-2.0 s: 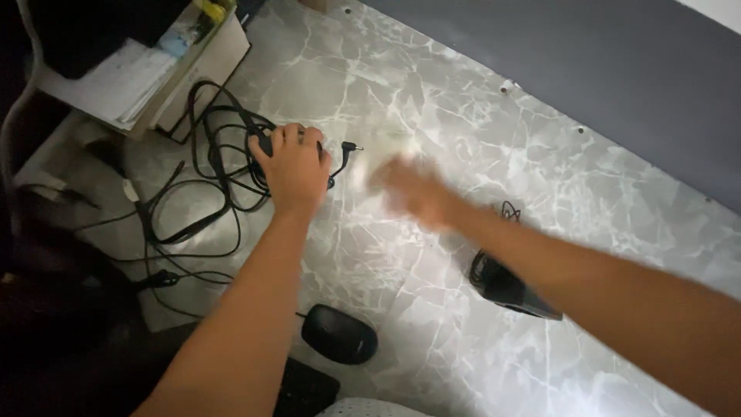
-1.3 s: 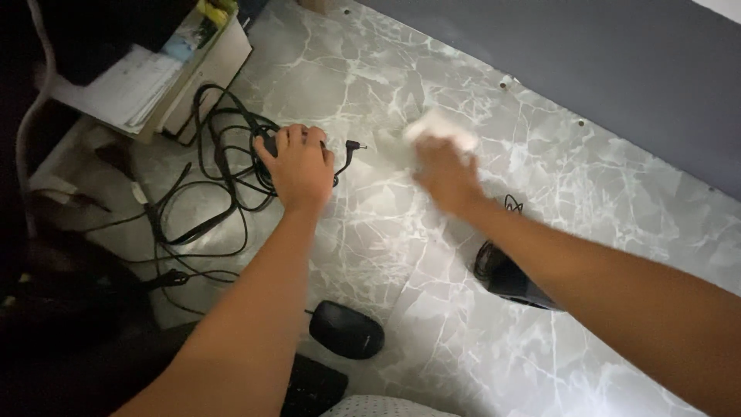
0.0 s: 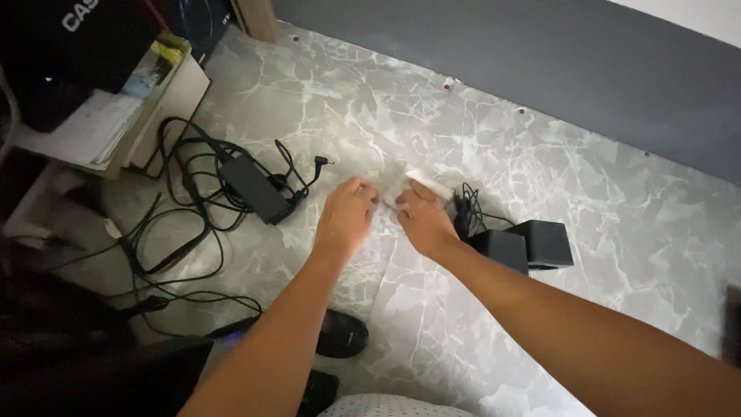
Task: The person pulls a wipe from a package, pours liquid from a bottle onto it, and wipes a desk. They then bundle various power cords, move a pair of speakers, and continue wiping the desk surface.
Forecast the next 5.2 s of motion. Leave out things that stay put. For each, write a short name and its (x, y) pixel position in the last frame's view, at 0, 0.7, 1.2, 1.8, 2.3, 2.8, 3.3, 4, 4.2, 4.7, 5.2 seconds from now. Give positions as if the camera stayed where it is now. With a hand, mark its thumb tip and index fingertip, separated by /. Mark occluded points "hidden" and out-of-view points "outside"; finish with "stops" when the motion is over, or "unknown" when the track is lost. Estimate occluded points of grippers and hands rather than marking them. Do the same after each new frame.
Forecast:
white wipe: (421, 186) (443, 105) (397, 126) (379, 203) (391, 228) (380, 274) (405, 294) (398, 212) (364, 287) (392, 291) (392, 291)
small black cube speaker: (498, 251) (498, 251) (498, 251) (498, 251) (498, 251) (498, 251) (498, 251) (498, 251) (498, 251) (522, 257) (521, 253)
small black cube speaker: (544, 243) (544, 243) (544, 243) (544, 243) (544, 243) (544, 243) (544, 243) (544, 243) (544, 243) (571, 248) (561, 249)
left hand: (366, 205)/(373, 200) (358, 217)/(362, 193) (360, 214)/(356, 186) (347, 210)/(353, 179) (356, 224)/(358, 192) (354, 219)/(360, 196) (405, 272)/(398, 267) (342, 227)/(348, 219) (360, 220)/(367, 215) (492, 272)/(490, 214) (504, 281)/(514, 228)
right hand: (403, 215)/(399, 203) (436, 141)/(419, 109) (377, 162)/(378, 122) (368, 239)/(364, 196) (384, 272)/(369, 252) (380, 324)/(360, 287) (439, 308)/(421, 279) (380, 257)/(374, 234) (380, 332)/(355, 312) (578, 250)/(576, 201) (553, 278)/(571, 230)

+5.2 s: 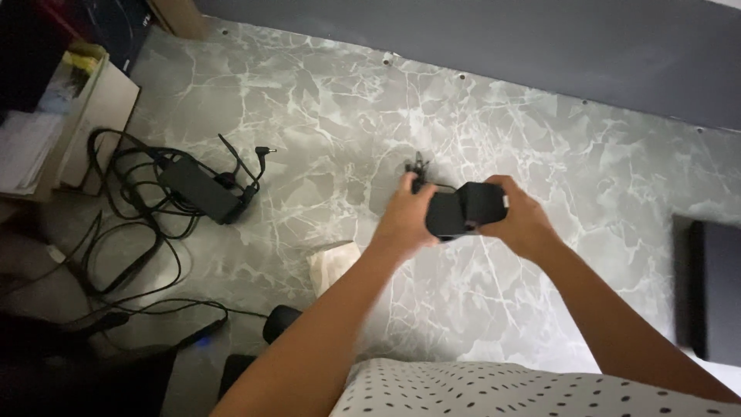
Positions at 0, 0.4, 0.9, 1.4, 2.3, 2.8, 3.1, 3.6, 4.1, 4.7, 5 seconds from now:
white wipe: (333, 266) (333, 266) (333, 266) (333, 266) (333, 266) (333, 266) (333, 266) (329, 219) (285, 213) (269, 167) (262, 146)
black power adapter with cord: (201, 189) (201, 189) (201, 189) (201, 189) (201, 189) (201, 189) (201, 189) (201, 189) (189, 173) (186, 143) (177, 142)
small black cube speaker: (446, 214) (446, 238) (493, 323) (609, 372) outside outside hidden hidden hidden hidden hidden
small black cube speaker: (484, 204) (511, 231) (553, 295) (630, 345) outside outside hidden hidden hidden hidden hidden
left hand: (438, 244)/(438, 192) (430, 261)/(449, 211) (469, 348)/(490, 294) (572, 384)/(572, 318) outside/(734, 390) (492, 313)/(494, 297) (309, 305)/(308, 290) (258, 278)/(258, 262) (245, 194)/(202, 161) (208, 140)/(192, 138) (200, 132)/(183, 136)
right hand: (480, 232)/(491, 185) (529, 258)/(525, 211) (570, 330)/(567, 276) (623, 379)/(617, 321) outside (580, 369)/(561, 323) (373, 363)/(332, 329) (329, 278)/(303, 246) (319, 252)/(269, 239) (230, 274)/(203, 262) (260, 198)/(243, 180)

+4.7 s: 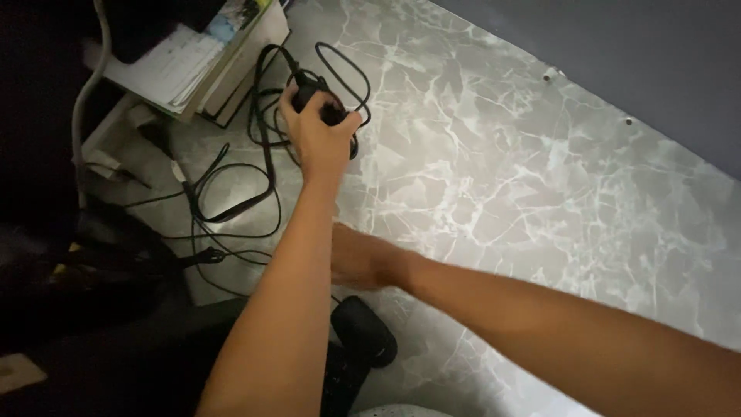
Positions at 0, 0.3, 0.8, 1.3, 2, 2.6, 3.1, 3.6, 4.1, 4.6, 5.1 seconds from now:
white wipe: (384, 155) (384, 129) (355, 196) (502, 98) (523, 104) (487, 116) (455, 219) (426, 220) (509, 215) (565, 314) (484, 351)
black power adapter with cord: (322, 107) (316, 104) (323, 112) (323, 124) (333, 130) (332, 135) (332, 124) (333, 125) (353, 145) stops
left hand: (354, 117)/(338, 110) (351, 108)/(332, 105) (360, 127)/(343, 122) (359, 156)/(345, 127) (364, 159)/(351, 128) (365, 168)/(352, 137) (365, 172)/(361, 130) (379, 177)/(364, 133) (442, 237)/(452, 220) (433, 250)/(443, 224) (431, 252)/(453, 225)
right hand: (325, 262)/(302, 238) (369, 188)/(358, 162) (358, 235)/(327, 206) (458, 113)/(483, 89) (469, 107)/(509, 90) (435, 143)/(465, 108) (454, 267)/(435, 238) (404, 271)/(403, 230) (476, 255)/(480, 224) (535, 361)/(542, 316) outside/(470, 386)

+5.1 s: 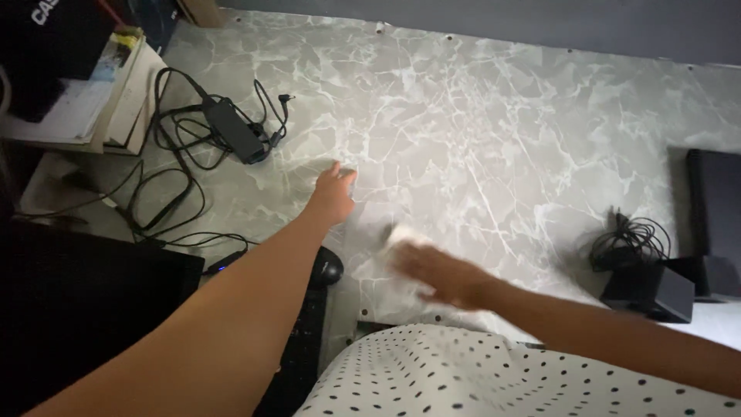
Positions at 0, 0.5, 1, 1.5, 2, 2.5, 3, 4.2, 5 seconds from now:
white wipe: (405, 244) (391, 268) (439, 175) (431, 119) (389, 67) (393, 53) (402, 153) (507, 233) (480, 303)
left hand: (347, 200)/(354, 173) (346, 205)/(356, 177) (360, 187)/(357, 161) (352, 151)/(358, 122) (360, 166)/(360, 106) (360, 168)/(362, 108) (364, 169)/(364, 109) (377, 240)/(382, 210) (370, 263)/(386, 232)
right hand: (412, 297)/(388, 259) (405, 318)/(378, 282) (422, 220)/(414, 192) (418, 149)/(414, 119) (380, 105)/(370, 83) (376, 86)/(378, 53) (383, 189)/(388, 156) (469, 256)/(490, 222) (509, 361)/(467, 322)

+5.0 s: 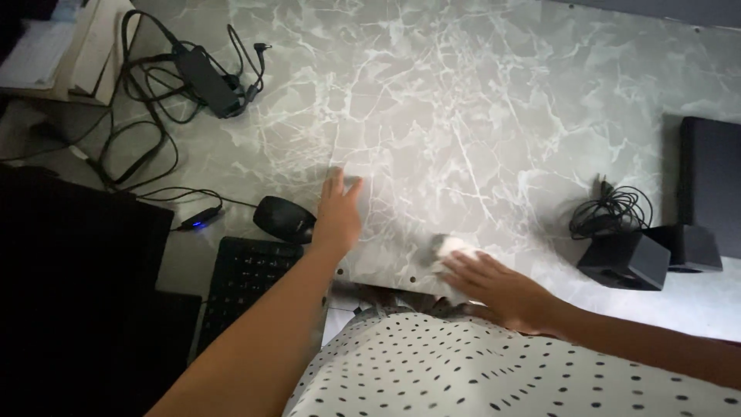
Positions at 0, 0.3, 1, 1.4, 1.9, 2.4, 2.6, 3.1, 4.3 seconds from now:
white wipe: (456, 255) (399, 257) (486, 164) (467, 117) (444, 103) outside outside outside (459, 121)
left hand: (342, 213)/(360, 180) (346, 210)/(361, 181) (380, 191)/(380, 172) (391, 118)/(402, 97) (388, 128)/(398, 90) (380, 127)/(380, 67) (381, 127)/(380, 65) (383, 129)/(383, 68) (372, 112)/(381, 92)
right hand: (482, 313)/(441, 274) (406, 318)/(384, 273) (440, 195)/(460, 159) (447, 158)/(450, 120) (430, 150)/(428, 111) (446, 15)/outside (408, 31)/outside (404, 32)/outside (428, 160)/(439, 123)

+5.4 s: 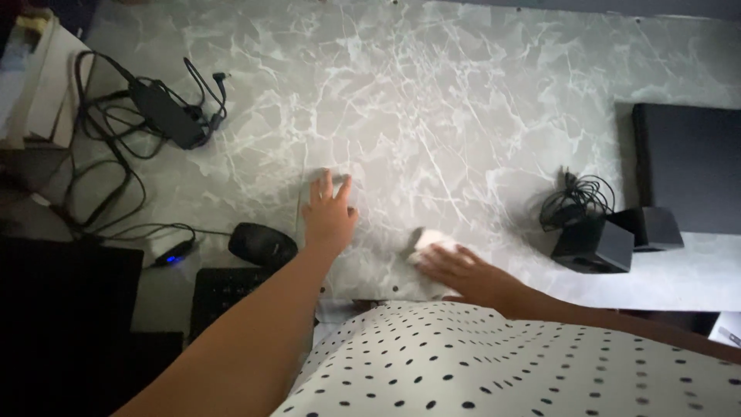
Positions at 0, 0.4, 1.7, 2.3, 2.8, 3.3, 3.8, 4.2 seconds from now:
white wipe: (433, 248) (499, 247) (469, 73) (430, 11) (498, 32) (416, 118) (523, 143) (417, 233)
left hand: (352, 211)/(347, 178) (355, 221)/(348, 185) (358, 132)/(350, 95) (363, 129)/(352, 92) (360, 131)/(350, 94) (361, 134)/(351, 96) (351, 161)/(350, 126) (365, 219)/(365, 185)
right hand: (440, 305)/(419, 265) (460, 278)/(480, 240) (430, 99)/(451, 66) (404, 30)/(427, 6) (465, 34)/(490, 19) (392, 161)/(401, 123) (482, 151)/(510, 132) (422, 284)/(406, 251)

